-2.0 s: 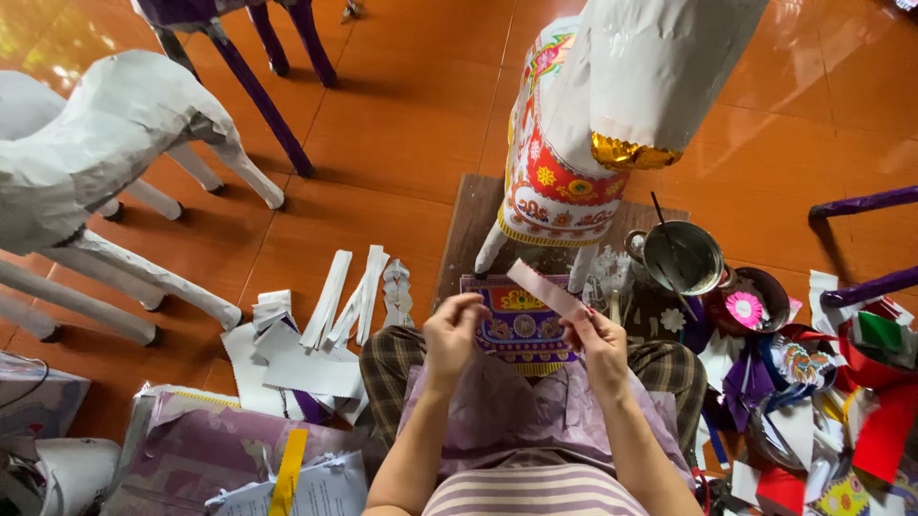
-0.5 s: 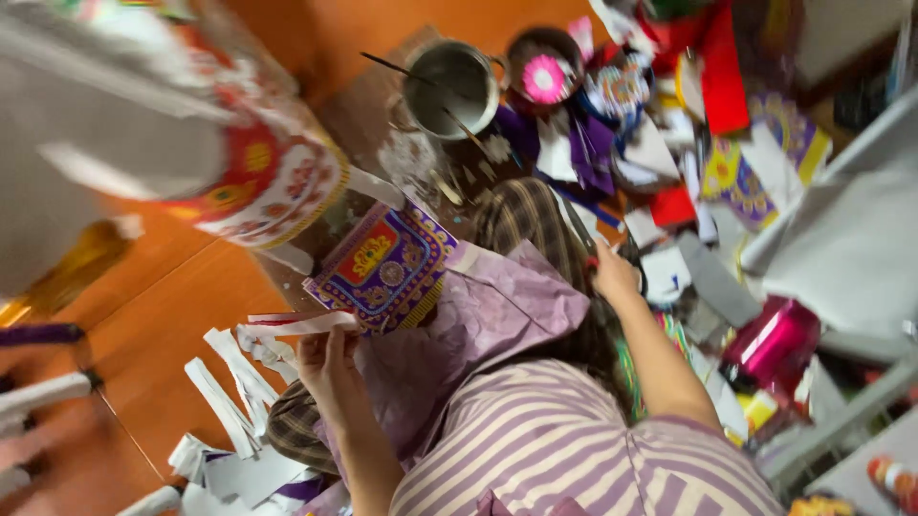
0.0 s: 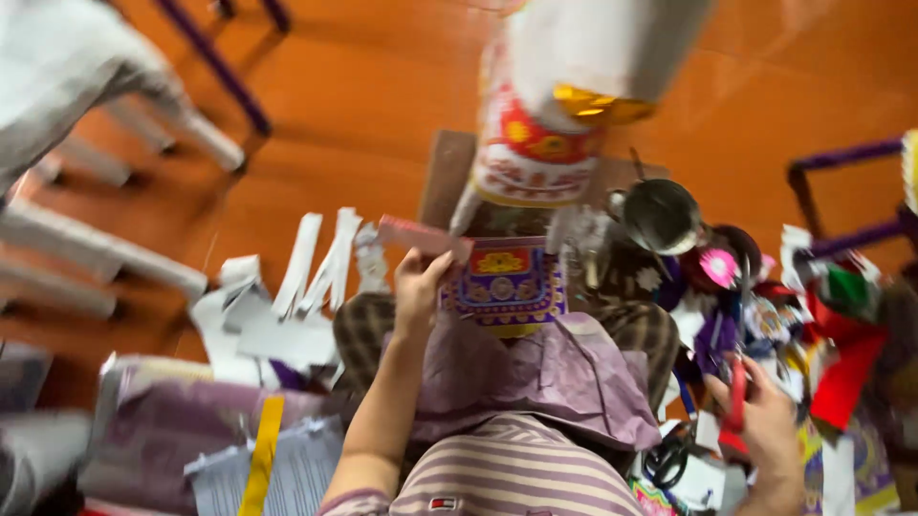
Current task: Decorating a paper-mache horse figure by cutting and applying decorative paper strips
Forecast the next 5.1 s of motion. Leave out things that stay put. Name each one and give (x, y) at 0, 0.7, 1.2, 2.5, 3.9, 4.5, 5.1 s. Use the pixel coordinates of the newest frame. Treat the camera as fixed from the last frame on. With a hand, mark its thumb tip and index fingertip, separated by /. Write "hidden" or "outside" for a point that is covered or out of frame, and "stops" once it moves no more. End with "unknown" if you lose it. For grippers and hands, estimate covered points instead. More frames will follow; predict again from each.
pale pink folded paper strip: (425, 238) (421, 229) (444, 237) (458, 243) (469, 274) (460, 255) (470, 239)
red-handled scissors: (737, 376) (483, 315) (488, 310) (500, 319) (511, 300) (508, 299) (500, 299)
left hand: (445, 257)/(445, 249) (449, 251)/(438, 251) (464, 260)/(456, 258) (484, 271)/(473, 261) (497, 275)/(490, 274) (496, 269)/(488, 266) (498, 269)/(485, 261)
right hand: (712, 386)/(730, 359) (472, 336)/(466, 317) (477, 327)/(473, 313) (494, 335)/(491, 326) (481, 329)/(494, 287) (477, 326)/(477, 306) (480, 323)/(482, 312)

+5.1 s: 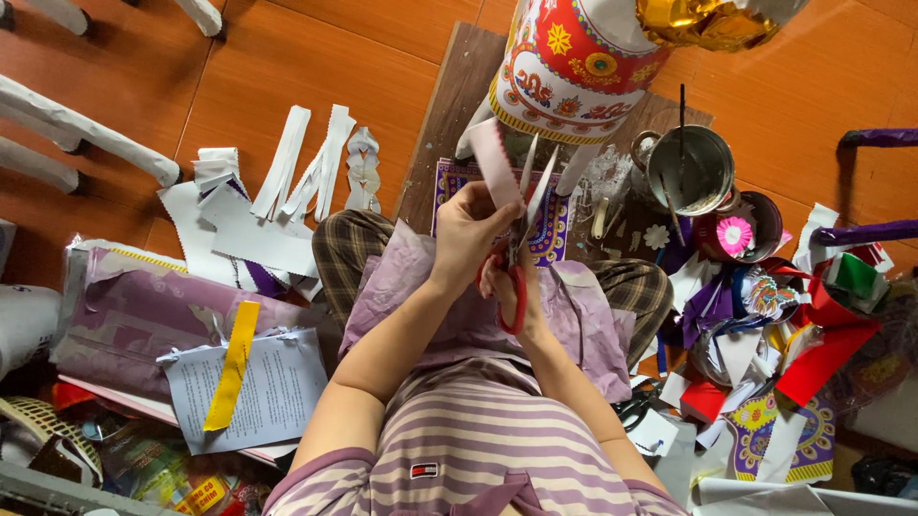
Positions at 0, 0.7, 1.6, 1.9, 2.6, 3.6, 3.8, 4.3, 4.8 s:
pale pink folded paper strip: (496, 166) (521, 167) (514, 177) (514, 184) (514, 189) (508, 199) (503, 199) (508, 204) (513, 226)
left hand: (523, 208)/(508, 194) (517, 202)/(506, 174) (509, 191)/(502, 187) (511, 198)/(503, 196) (513, 198)/(504, 198) (508, 169)/(503, 179) (504, 167)/(501, 177) (512, 179)/(509, 187) (515, 203)/(511, 211)

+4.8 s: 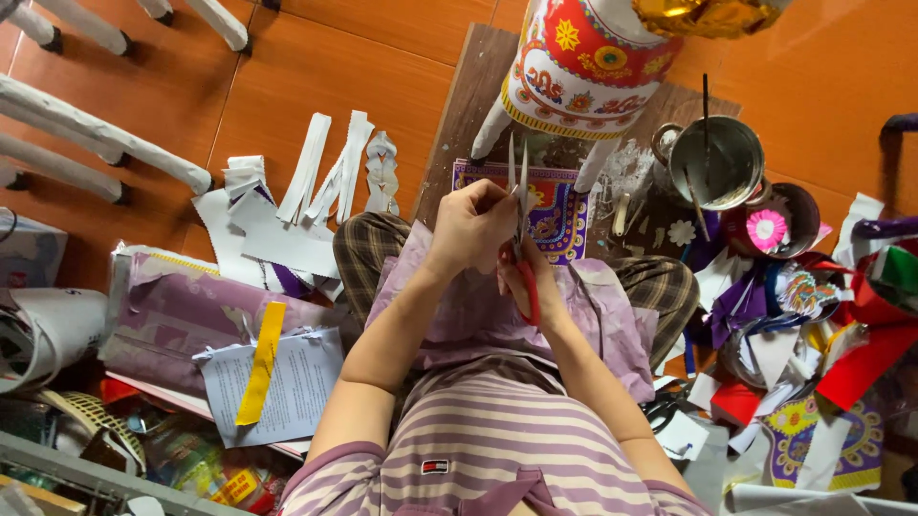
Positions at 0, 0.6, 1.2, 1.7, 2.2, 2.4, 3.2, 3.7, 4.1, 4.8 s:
pale pink folded paper strip: (516, 226) (522, 247) (459, 210) (355, 116) (391, 143) (407, 156) (417, 184) (419, 186) (417, 178) (403, 162)
red-handled scissors: (519, 241) (533, 234) (508, 219) (430, 121) (416, 94) (439, 110) (447, 195) (449, 198) (445, 195) (429, 180)
thin red and white paper offcut: hidden hidden hidden (277, 61) (341, 97) stops
left hand: (518, 204)/(514, 212) (527, 206)/(521, 210) (478, 197)/(476, 190) (383, 96)/(381, 91) (391, 93)/(386, 92) (419, 137)/(413, 133) (426, 161)/(421, 159) (427, 164)/(424, 164) (421, 166)/(419, 163) (411, 146)/(406, 148)
right hand: (502, 261)/(500, 254) (530, 237)/(515, 235) (498, 249)/(499, 237) (431, 153)/(431, 138) (395, 139)/(399, 106) (412, 158)/(419, 127) (439, 219)/(436, 214) (441, 223)/(431, 204) (438, 217)/(433, 214) (417, 204)/(414, 189)

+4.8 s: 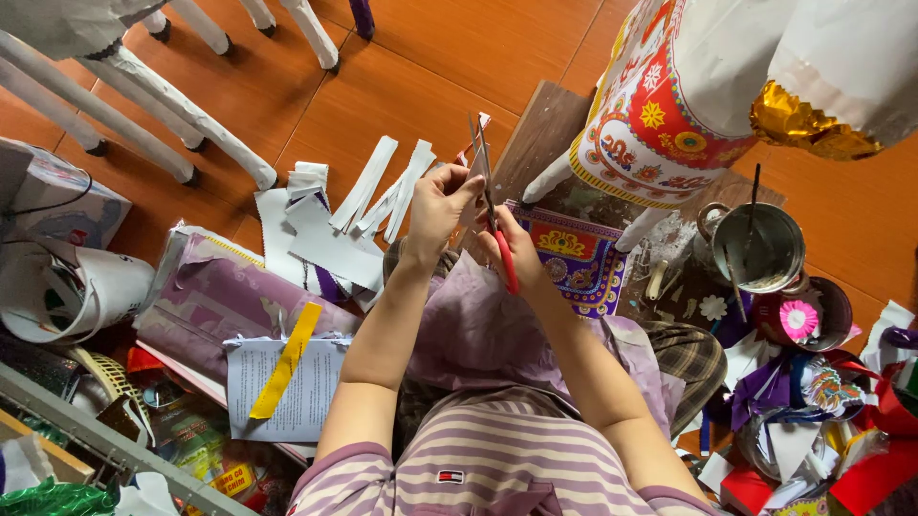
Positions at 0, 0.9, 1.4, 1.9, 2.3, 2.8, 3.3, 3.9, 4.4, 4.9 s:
pale pink folded paper strip: (475, 193) (477, 186) (476, 180) (475, 173) (474, 166) (475, 169) (469, 156) (465, 152) (473, 149) (455, 124)
red-handled scissors: (492, 214) (494, 214) (495, 212) (489, 209) (488, 212) (488, 208) (479, 203) (478, 204) (482, 199) (468, 194)
left hand: (485, 180)/(481, 181) (486, 184)/(482, 187) (481, 188)/(482, 184) (481, 175)/(477, 178) (475, 171)/(472, 173) (480, 178)/(476, 178) (469, 169)/(468, 168) (465, 164)/(465, 165) (469, 172)/(468, 169) (450, 158)/(449, 159)
right hand: (477, 233)/(475, 219) (487, 237)/(479, 223) (484, 234)/(480, 230) (475, 226)/(473, 221) (478, 231)/(471, 220) (479, 224)/(472, 221) (466, 229)/(464, 214) (464, 223)/(457, 210) (472, 218)/(466, 216) (456, 214)/(454, 203)

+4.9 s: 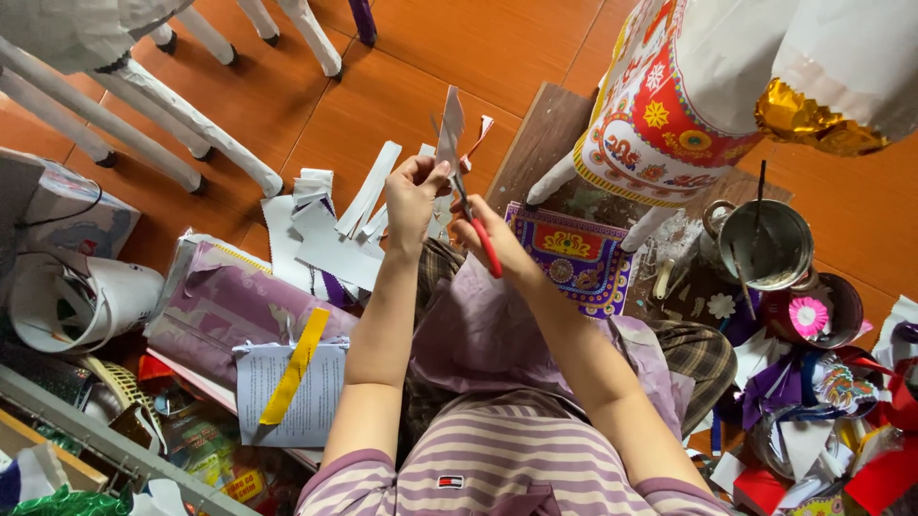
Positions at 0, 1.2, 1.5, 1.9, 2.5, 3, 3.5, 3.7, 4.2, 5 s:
red-handled scissors: (465, 201) (477, 198) (470, 198) (472, 197) (476, 196) (482, 193) (472, 191) stops
right hand: (453, 220)/(451, 210) (470, 221)/(466, 221) (458, 224)/(455, 212) (462, 213)/(462, 215) (468, 222)/(461, 218) (471, 212)/(466, 204) (459, 208)/(459, 205) (459, 207)/(458, 206) (467, 218)/(461, 207) (458, 220)/(460, 204)

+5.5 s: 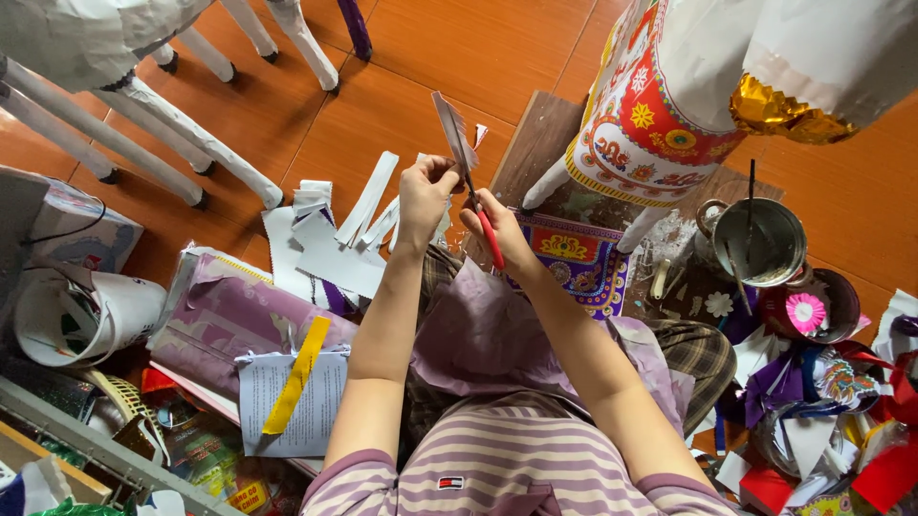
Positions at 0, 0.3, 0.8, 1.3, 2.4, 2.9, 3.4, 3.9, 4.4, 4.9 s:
pale pink folded paper strip: (453, 133) (453, 132) (459, 132) (429, 117) (430, 145) (441, 145) (439, 149) (442, 147) (451, 144) (467, 147)
red-handled scissors: (475, 198) (474, 199) (472, 198) (477, 183) (459, 186) (469, 182) (469, 188) (470, 186) (473, 183) (464, 179)
left hand: (460, 168)/(460, 169) (457, 169)/(456, 169) (455, 171)/(455, 170) (433, 156)/(435, 154) (434, 139)/(426, 141) (448, 151)/(441, 153) (444, 150)/(439, 156) (447, 151)/(445, 154) (426, 133)/(423, 136) (446, 140)/(440, 143)
right hand: (461, 210)/(463, 211) (465, 221)/(458, 208) (464, 219)/(460, 208) (463, 197)/(462, 184) (447, 206)/(447, 191) (460, 210)/(456, 195) (465, 221)/(458, 204) (464, 220)/(459, 202) (472, 221)/(463, 199) (459, 206)/(454, 188)

